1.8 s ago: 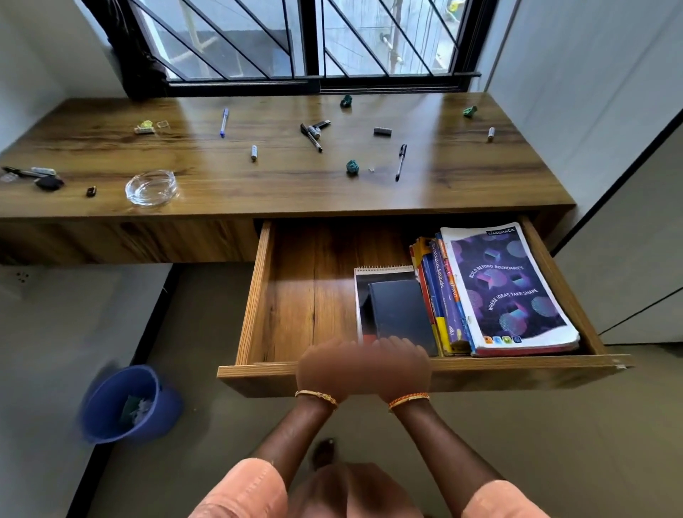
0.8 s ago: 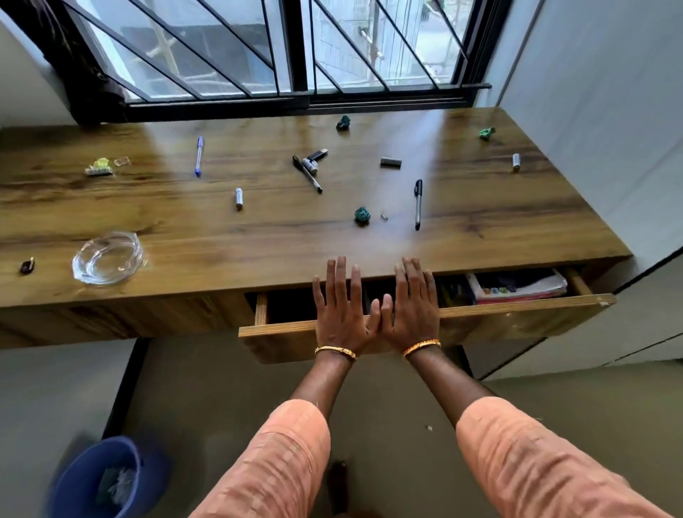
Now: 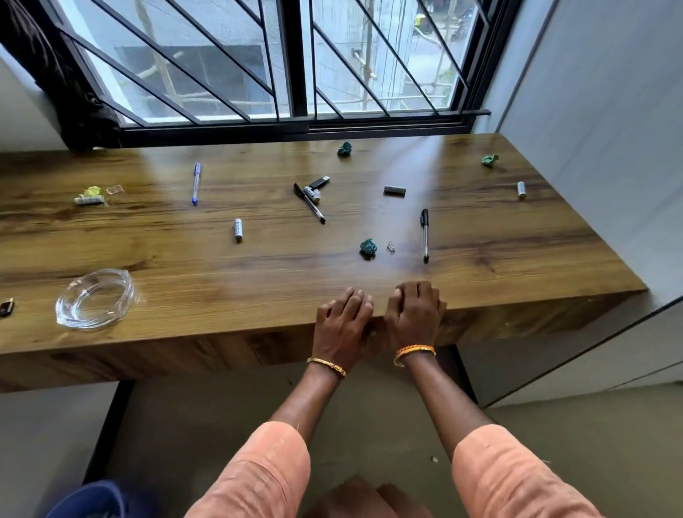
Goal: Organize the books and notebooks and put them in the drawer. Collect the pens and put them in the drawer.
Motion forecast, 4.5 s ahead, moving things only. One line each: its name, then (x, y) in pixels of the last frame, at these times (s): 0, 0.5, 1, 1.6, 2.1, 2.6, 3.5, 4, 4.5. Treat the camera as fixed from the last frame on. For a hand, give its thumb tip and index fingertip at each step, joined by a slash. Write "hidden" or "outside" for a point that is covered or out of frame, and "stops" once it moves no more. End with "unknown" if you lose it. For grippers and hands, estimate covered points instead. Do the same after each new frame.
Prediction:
wooden drawer with books: (448, 326) (492, 319) stops
black capped pen: (425, 235) (427, 227) (353, 208) (289, 251) (293, 241) (196, 249) (93, 236) hidden hidden
black capped pen: (309, 203) (309, 203) (309, 203) (307, 199) (293, 206) (200, 245) (105, 231) hidden hidden
blue capped pen: (195, 184) (195, 184) (195, 184) (195, 184) (195, 184) (195, 184) (101, 198) outside outside
left hand: (374, 330)/(369, 300) (347, 239)/(345, 262) (331, 197)/(339, 206) (282, 217)/(287, 226) (280, 207)/(293, 209) (172, 211)/(172, 227) (62, 203)/(95, 200) outside outside
right hand: (398, 292)/(400, 294) (429, 229)/(444, 228) (353, 208)/(355, 211) (306, 208)/(321, 209) (299, 211)/(301, 216) (220, 189)/(221, 192) (112, 203)/(110, 211) outside outside

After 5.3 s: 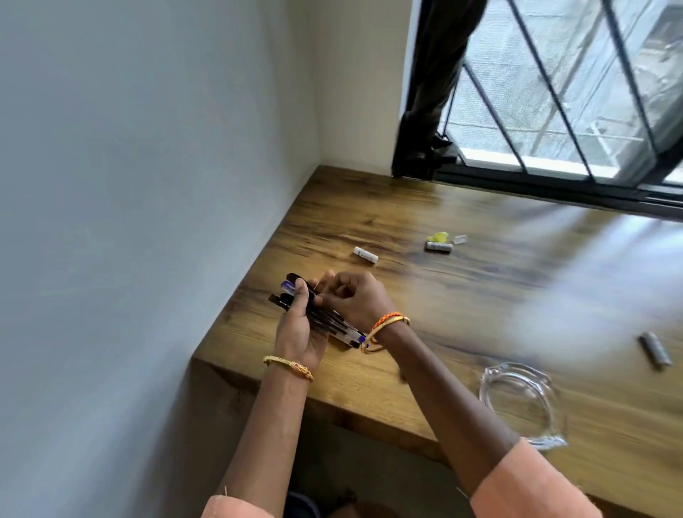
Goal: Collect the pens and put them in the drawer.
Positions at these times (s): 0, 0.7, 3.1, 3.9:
blue capped pen: (323, 314) (603, 448) outside outside
left hand: (302, 281)/(323, 281) (568, 379)/(598, 406) outside outside
right hand: (316, 298)/(324, 297) (579, 443)/(573, 430) outside outside

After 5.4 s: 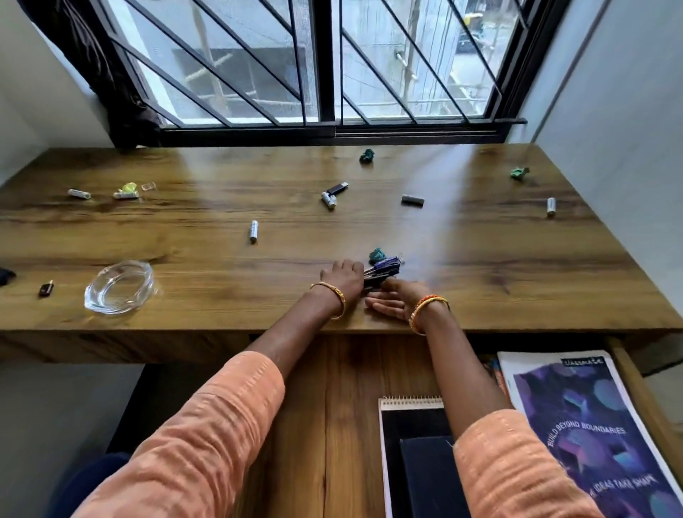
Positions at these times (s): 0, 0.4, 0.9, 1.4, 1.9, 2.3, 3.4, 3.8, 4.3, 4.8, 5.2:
black capped pen: hidden hidden (334, 495) (349, 516) outside stops
black capped pen: hidden hidden hidden hidden hidden (316, 513) outside stops
blue capped pen: (376, 269) (358, 299) (287, 440) (298, 471) (294, 482) (280, 494) outside (311, 502) outside outside outside
slim black pen: hidden hidden hidden hidden hidden (296, 486) outside (271, 484) (286, 493) (288, 500) outside
left hand: (353, 277)/(353, 266) (364, 320)/(372, 310) (313, 442)/(316, 443) (321, 483)/(327, 481) (321, 489)/(326, 488) (311, 486)/(314, 493) (320, 505)/(333, 509) (284, 472)/(289, 480) (295, 495)/(298, 491) (302, 491)/(313, 493) (246, 495)/(226, 466)
right hand: (379, 286)/(374, 293) (371, 300)/(371, 291) (344, 445)/(347, 427) (355, 484)/(362, 476) (346, 466)/(360, 464) (338, 435)/(344, 427) (318, 426)/(323, 429) (347, 411)/(343, 404) (314, 460)/(323, 449) (297, 444)/(305, 440) (294, 459)/(302, 446)

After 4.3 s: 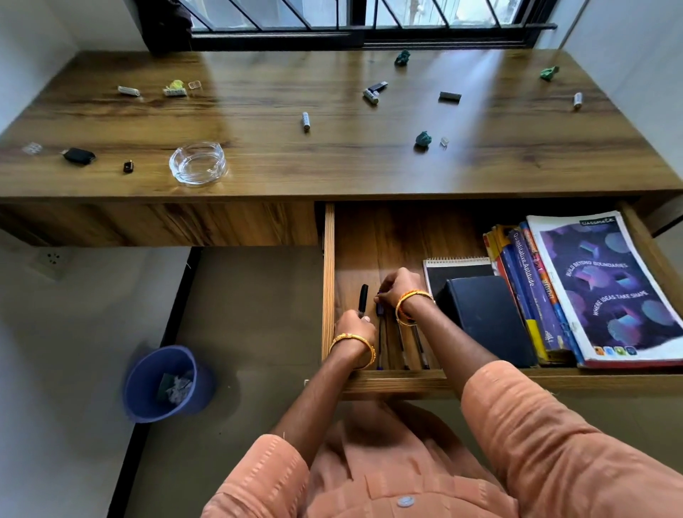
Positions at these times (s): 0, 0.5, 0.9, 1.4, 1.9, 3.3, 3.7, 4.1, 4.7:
wooden drawer with books: (491, 299) (491, 299) (491, 299) (491, 299) (499, 306) (465, 259) (495, 240) (495, 246) (471, 225)
slim black pen: (361, 312) (370, 304) (367, 329) (360, 332) (353, 313) hidden hidden hidden hidden
left hand: (365, 318)/(364, 321) (374, 309)/(380, 313) (337, 300)/(317, 286) (335, 313)/(320, 303) (396, 342)/(372, 322) (431, 261)/(417, 228) (408, 214)/(415, 183) (410, 205)/(418, 189) (408, 235)/(406, 201)
right hand: (377, 296)/(382, 291) (370, 273)/(372, 276) (362, 294)/(366, 288) (361, 297)/(366, 291) (428, 308)/(425, 313) (453, 256)/(465, 230) (444, 210)/(461, 181) (444, 207)/(463, 180) (451, 223)/(462, 188)

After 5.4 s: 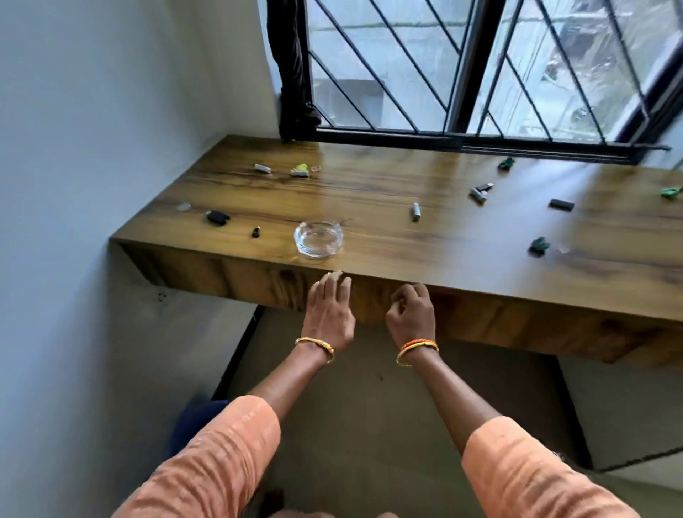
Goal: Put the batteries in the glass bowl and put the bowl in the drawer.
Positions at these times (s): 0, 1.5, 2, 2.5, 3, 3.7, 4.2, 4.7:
empty wooden drawer: (277, 288) (274, 302) (247, 315) (225, 343) (224, 339) (230, 300) stops
clear glass bowl: (318, 238) (318, 238) (318, 238) (318, 238) (318, 238) (317, 237) (327, 234) (357, 229)
left hand: (346, 320)/(345, 284) (244, 293)/(239, 260) (215, 333)/(214, 323) (195, 372)/(194, 359) (199, 360)/(192, 368) (299, 234)/(295, 231) (321, 233)/(323, 229) (351, 233)/(352, 229)
right hand: (399, 306)/(395, 301) (333, 324)/(309, 318) (257, 319)/(262, 337) (240, 356)/(249, 370) (256, 347)/(257, 356) (334, 240)/(343, 240) (342, 228)/(347, 229) (408, 211)/(419, 213)

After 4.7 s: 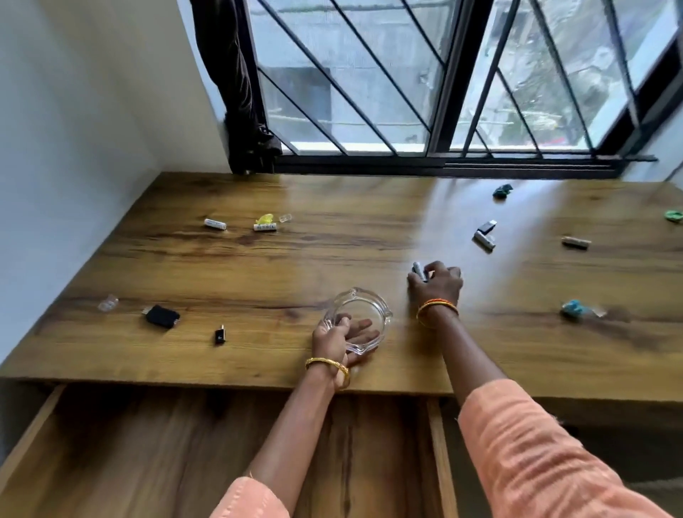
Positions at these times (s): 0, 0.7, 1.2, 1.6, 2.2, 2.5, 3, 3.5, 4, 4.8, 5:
clear glass bowl: (357, 319) (362, 332) (371, 349) (361, 330) (288, 287) (288, 288) (285, 288) (274, 290) (261, 291) (301, 292) (359, 297)
white AA battery: (419, 272) (373, 312) (378, 331) (367, 320) (293, 277) (292, 278) (285, 278) (277, 278) (264, 278) hidden hidden
white AA battery: (265, 226) (265, 226) (265, 226) (265, 226) (265, 226) (264, 226) (291, 275) (275, 285) (263, 284) hidden hidden
white AA battery: (216, 224) (216, 224) (216, 224) (216, 224) (216, 224) (216, 224) (216, 224) (216, 224) (212, 227) (306, 284) (366, 287)
left hand: (350, 322)/(351, 319) (351, 307)/(357, 324) (355, 322)/(359, 340) (337, 313)/(341, 325) (266, 275)/(274, 289) (265, 277)/(273, 287) (258, 278)/(267, 289) (242, 279)/(253, 287) (231, 279)/(244, 289) (283, 273)/(288, 285) (343, 276)/(339, 288)
right hand: (411, 275)/(423, 273) (371, 313)/(372, 304) (383, 334)/(382, 328) (382, 294)/(378, 292) (284, 234)/(282, 222) (272, 230)/(274, 224) (298, 278)/(297, 272) (259, 253)/(268, 255) (213, 226)/(206, 225) (312, 293)/(313, 284) (375, 295)/(372, 292)

